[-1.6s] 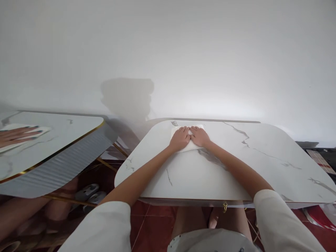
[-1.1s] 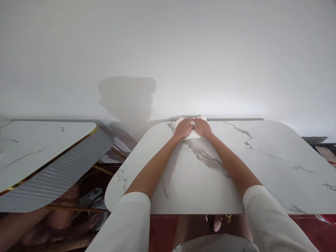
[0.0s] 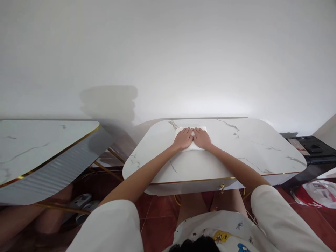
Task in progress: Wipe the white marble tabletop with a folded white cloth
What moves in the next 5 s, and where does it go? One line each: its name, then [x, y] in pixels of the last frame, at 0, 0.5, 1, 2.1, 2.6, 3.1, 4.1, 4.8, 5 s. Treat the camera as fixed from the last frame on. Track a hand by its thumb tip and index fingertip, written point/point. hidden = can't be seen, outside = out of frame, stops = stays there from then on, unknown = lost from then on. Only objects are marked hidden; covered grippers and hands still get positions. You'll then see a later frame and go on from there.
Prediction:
folded white cloth: [192, 138] [186, 159] [195, 158] [194, 124] [199, 123] [199, 128] [196, 149] [197, 162] [203, 161]
left hand: [191, 135]/[193, 130] [184, 155]/[186, 145] [195, 154]/[194, 144] [196, 121]/[195, 117] [198, 120]/[199, 117] [198, 125]/[200, 121] [195, 145]/[196, 137] [198, 159]/[197, 147] [203, 157]/[202, 146]
right hand: [194, 135]/[193, 129] [188, 155]/[186, 145] [198, 153]/[193, 145] [198, 121]/[195, 117] [201, 120]/[199, 116] [201, 125]/[200, 120] [199, 145]/[197, 138] [201, 158]/[196, 149] [207, 157]/[201, 147]

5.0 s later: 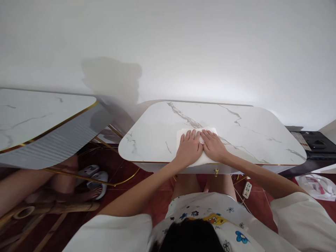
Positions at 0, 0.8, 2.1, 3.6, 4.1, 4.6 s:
folded white cloth: [199, 146] [198, 120] [200, 108] [198, 127] [194, 141] [199, 146]
left hand: [200, 143]/[200, 132] [198, 117]/[200, 111] [200, 105]/[202, 102] [197, 125]/[200, 118] [194, 138]/[197, 128] [201, 143]/[201, 132]
right hand: [203, 142]/[199, 132] [202, 116]/[200, 111] [203, 106]/[203, 101] [200, 126]/[201, 118] [198, 138]/[197, 128] [205, 143]/[201, 132]

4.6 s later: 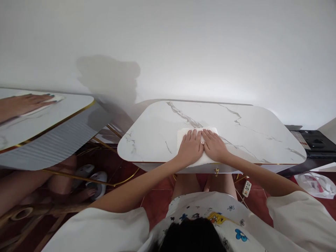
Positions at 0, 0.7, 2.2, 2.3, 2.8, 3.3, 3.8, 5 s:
folded white cloth: [200, 146] [201, 121] [205, 108] [205, 108] [208, 114] [204, 126] [202, 138] [210, 121]
left hand: [201, 143]/[201, 132] [202, 117]/[204, 112] [205, 105]/[209, 101] [206, 106]/[209, 102] [207, 112]/[210, 107] [205, 123]/[207, 116] [202, 136]/[204, 126] [210, 118]/[212, 113]
right hand: [205, 142]/[201, 131] [206, 117]/[204, 111] [207, 105]/[209, 101] [208, 106]/[209, 101] [210, 112]/[210, 107] [208, 123]/[208, 116] [206, 136]/[204, 126] [214, 118]/[212, 112]

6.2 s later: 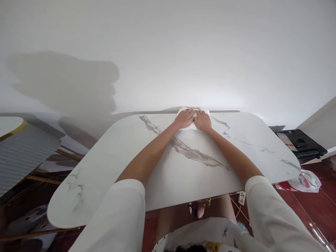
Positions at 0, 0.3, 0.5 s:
folded white cloth: [194, 119] [195, 122] [196, 127]
left hand: [193, 117]/[196, 111] [194, 121]/[197, 114] [195, 125]/[197, 118]
right hand: [197, 116]/[197, 111] [198, 121]/[198, 114] [199, 125]/[199, 118]

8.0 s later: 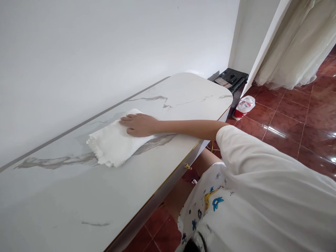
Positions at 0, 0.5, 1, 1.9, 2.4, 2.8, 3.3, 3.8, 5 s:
folded white cloth: [120, 139] [119, 138] [126, 133] [111, 119] [135, 149] [157, 154] [145, 135] [125, 123] [123, 114]
right hand: [125, 130]/[116, 128] [127, 129]/[118, 127] [127, 125]/[120, 118] [108, 113]/[102, 107] [133, 143]/[123, 134] [155, 148]/[144, 139] [145, 128]/[135, 122] [123, 115]/[117, 109] [123, 107]/[116, 101]

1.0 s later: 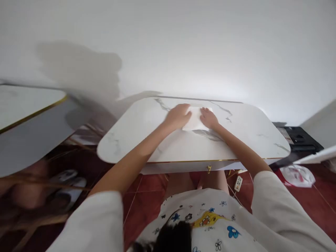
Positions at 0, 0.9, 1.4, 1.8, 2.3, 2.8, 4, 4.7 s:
folded white cloth: [196, 119] [195, 107] [194, 131] [203, 144] [204, 128] [200, 113] [202, 108] [204, 114]
right hand: [201, 115]/[200, 109] [197, 103]/[197, 98] [197, 127]/[196, 118] [206, 139]/[204, 129] [208, 124]/[206, 116] [203, 109]/[202, 104] [206, 105]/[204, 100] [208, 111]/[206, 105]

